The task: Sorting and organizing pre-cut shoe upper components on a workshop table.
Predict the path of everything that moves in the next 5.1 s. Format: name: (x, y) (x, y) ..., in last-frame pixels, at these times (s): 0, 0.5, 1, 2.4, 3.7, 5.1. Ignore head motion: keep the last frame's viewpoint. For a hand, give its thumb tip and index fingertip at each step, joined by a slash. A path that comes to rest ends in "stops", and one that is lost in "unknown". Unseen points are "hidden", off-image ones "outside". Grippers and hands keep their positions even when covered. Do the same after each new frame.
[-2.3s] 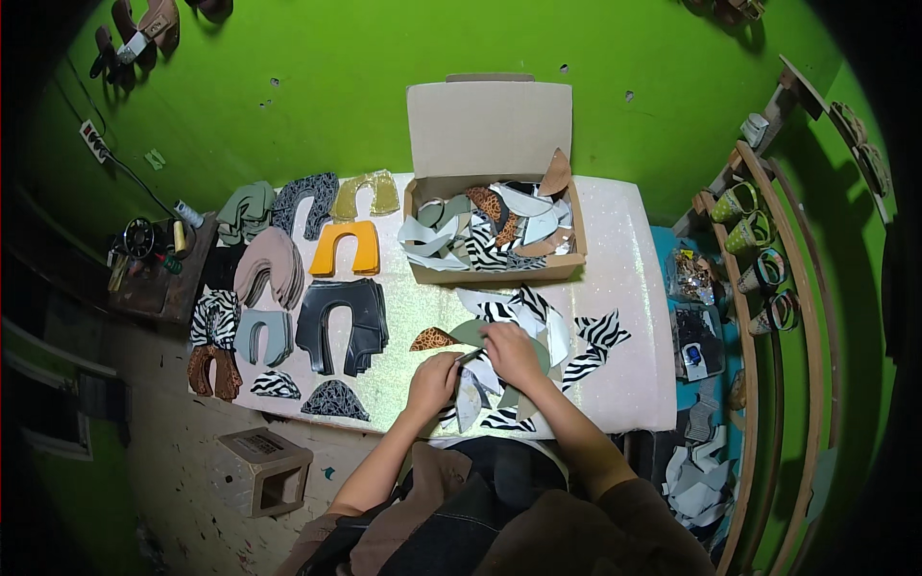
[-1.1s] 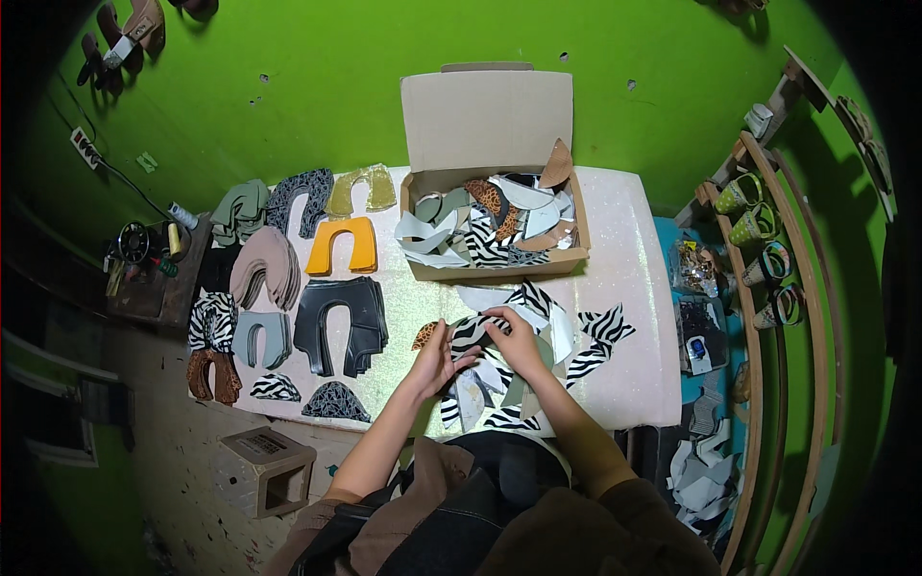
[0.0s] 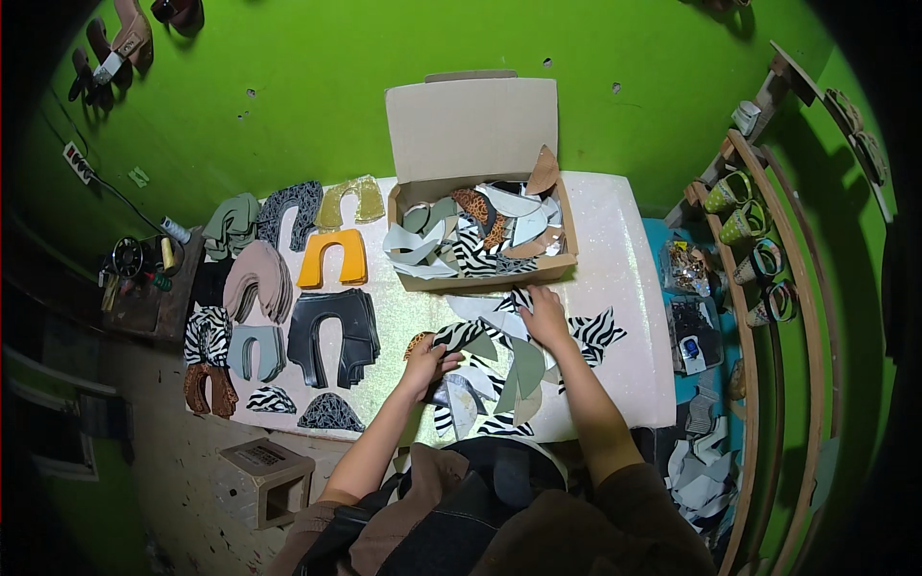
bunch of zebra-print half-moon pieces: (458, 336) (461, 331) (469, 330) (469, 353) (270, 399) (267, 398)
left hand: (443, 345)/(450, 338) (445, 340)/(452, 336) (435, 323)/(458, 327) (466, 368)/(458, 336) (278, 413)/(272, 386) (278, 414)/(274, 387)
right hand: (524, 305)/(530, 285) (509, 305)/(512, 290) (491, 322)/(496, 309) (484, 364)/(478, 335) (295, 412)/(289, 387) (293, 417)/(289, 383)

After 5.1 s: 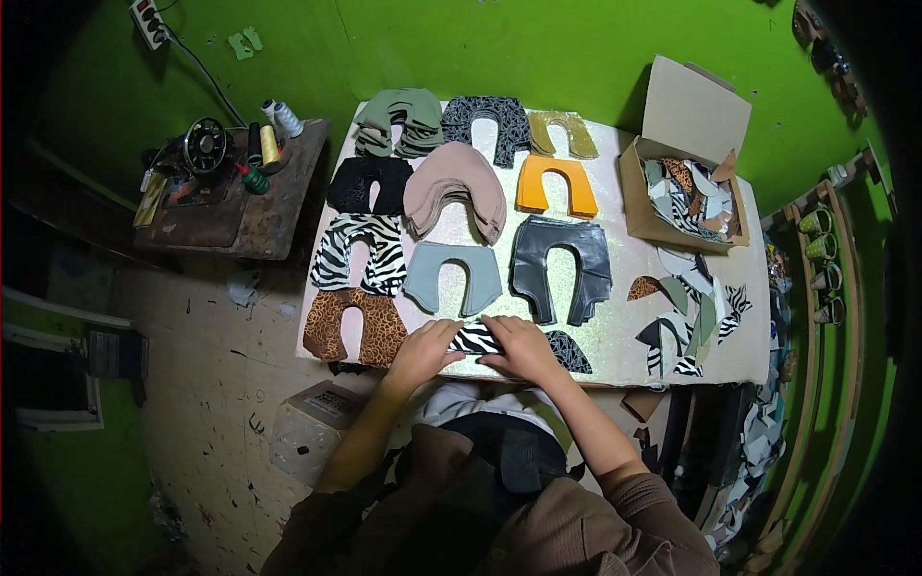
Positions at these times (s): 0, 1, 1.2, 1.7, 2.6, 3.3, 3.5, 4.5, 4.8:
green half-moon piece: (694, 340) (694, 340) (694, 340) (694, 340) (694, 340) (694, 340) (694, 340) (690, 318) (673, 329)
left hand: (463, 358)/(461, 324) (450, 358)/(447, 327) (450, 360)/(447, 325) (466, 358)/(467, 317) (462, 358)/(460, 316) (506, 355)/(505, 327) (586, 350)/(591, 330) (672, 328)/(666, 311) (664, 325)/(656, 320)
right hand: (485, 361)/(487, 320) (494, 361)/(500, 325) (495, 361)/(501, 323) (484, 358)/(475, 314) (490, 361)/(488, 317) (526, 352)/(519, 327) (597, 349)/(593, 333) (683, 328)/(687, 310) (670, 336)/(667, 314)

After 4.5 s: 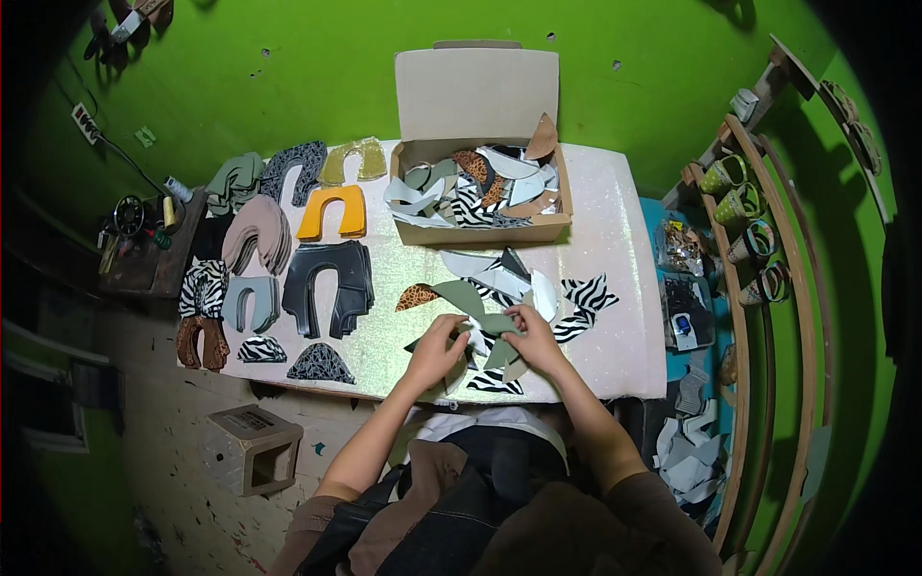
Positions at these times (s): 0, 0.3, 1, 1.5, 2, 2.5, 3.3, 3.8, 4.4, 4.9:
green half-moon piece: (493, 324) (466, 339) (430, 327) (446, 315) (458, 304) (460, 299) (449, 284) (461, 282) (459, 292) (436, 319)
green half-moon piece: hidden hidden hidden hidden (499, 350) (497, 355) (499, 258) (465, 279) (459, 292) (436, 319)
left hand: (469, 337)/(465, 319) (460, 335)/(464, 331) (402, 324)/(424, 315) (423, 303)/(445, 299) (438, 309)/(446, 299) (442, 303)/(450, 295) (423, 283)/(440, 279) (425, 282)/(453, 282) (442, 294)/(449, 285) (411, 330)/(413, 325)
right hand: (503, 338)/(507, 315) (473, 347)/(469, 323) (482, 282)/(482, 277) (466, 302)/(465, 296) (504, 331)/(494, 322) (500, 346)/(494, 339) (495, 267)/(489, 264) (467, 291)/(464, 281) (474, 294)/(483, 276) (463, 317)/(461, 315)

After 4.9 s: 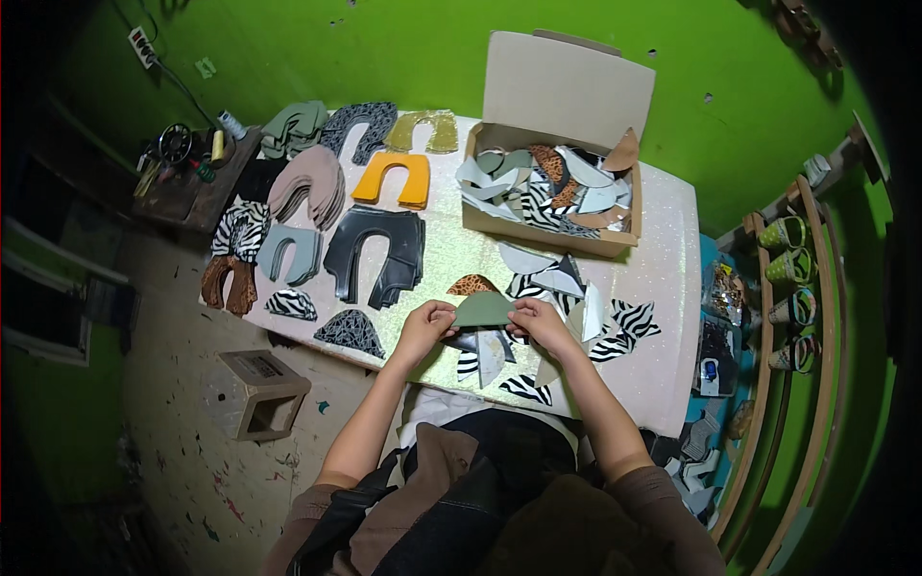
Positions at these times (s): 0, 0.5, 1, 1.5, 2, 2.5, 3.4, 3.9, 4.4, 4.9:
green half-moon piece: (483, 310) (420, 336) (419, 329) (422, 331) (418, 329) (417, 329) (411, 327) (411, 327) (415, 329) (427, 275)
green half-moon piece: (483, 310) (420, 336) (419, 329) (422, 331) (418, 329) (417, 329) (411, 327) (411, 327) (415, 329) (427, 275)
open cardboard box of cut pieces: (550, 190) (550, 190) (550, 190) (550, 190) (550, 190) (550, 190) (584, 200) (611, 210) stops
left hand: (453, 315)/(455, 310) (396, 334)/(396, 326) (399, 332)/(401, 323) (405, 331)/(407, 323) (401, 330)/(401, 322) (406, 324)/(403, 314) (527, 242)/(489, 215) (530, 269)/(513, 235) (409, 335)/(406, 315) (416, 280)/(411, 275)
right hand: (508, 312)/(506, 310) (445, 347)/(447, 343) (446, 342)/(450, 340) (450, 341)/(459, 338) (447, 339)/(457, 332) (453, 336)/(460, 326) (602, 264)/(607, 259) (564, 291)/(566, 263) (430, 339)/(429, 313) (449, 282)/(450, 278)

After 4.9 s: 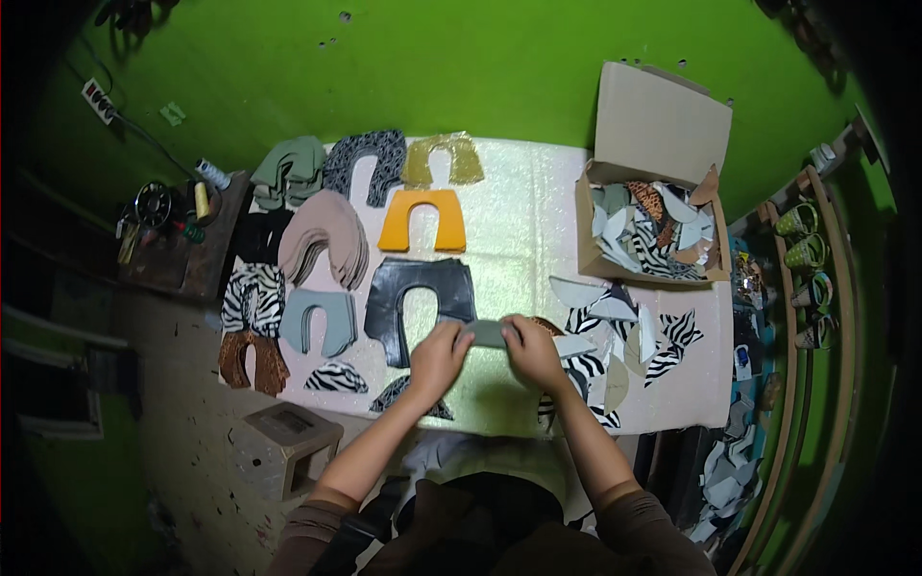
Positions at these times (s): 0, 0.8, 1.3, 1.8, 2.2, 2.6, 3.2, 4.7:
green half-moon piece: (487, 334) (508, 167) stops
green half-moon piece: (487, 334) (508, 167) stops
stack of black patterned half-moon pieces: (403, 397) (403, 397) (403, 397) (403, 397) (415, 395) (416, 399) (470, 322) (511, 194)
left hand: (471, 337)/(462, 331) (489, 172)/(487, 168) (490, 181)/(494, 166) (434, 309)/(448, 288) (401, 412)/(407, 396) (410, 409)/(401, 380) (456, 332)/(454, 314) (431, 317)/(431, 291)
right hand: (504, 332)/(503, 326) (522, 176)/(525, 171) (516, 179)/(514, 169) (491, 300)/(483, 286) (431, 404)/(433, 384) (430, 407)/(433, 383) (480, 326)/(482, 304) (440, 315)/(439, 296)

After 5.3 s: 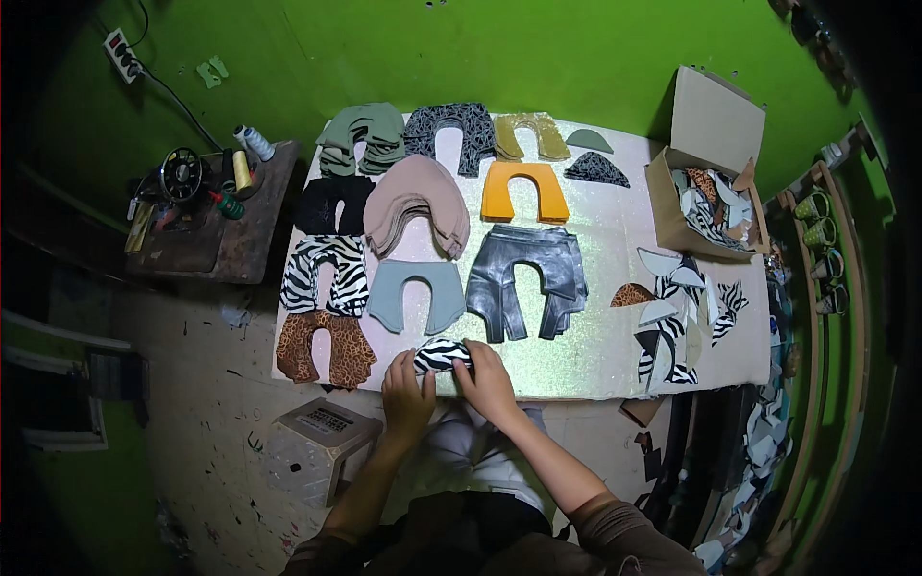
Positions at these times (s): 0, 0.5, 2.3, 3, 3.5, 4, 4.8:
bunch of zebra-print half-moon pieces: (442, 356) (440, 359) (600, 206) stops
left hand: (430, 373)/(412, 350) (436, 378)/(416, 346) (586, 233)/(588, 188) (582, 229)/(581, 184) (585, 237)/(587, 201) (632, 315)/(631, 284) (655, 302)/(651, 285)
right hand: (458, 361)/(467, 342) (453, 370)/(464, 336) (598, 238)/(601, 196) (591, 222)/(597, 186) (597, 240)/(597, 212) (665, 299)/(666, 276) (698, 295)/(703, 275)

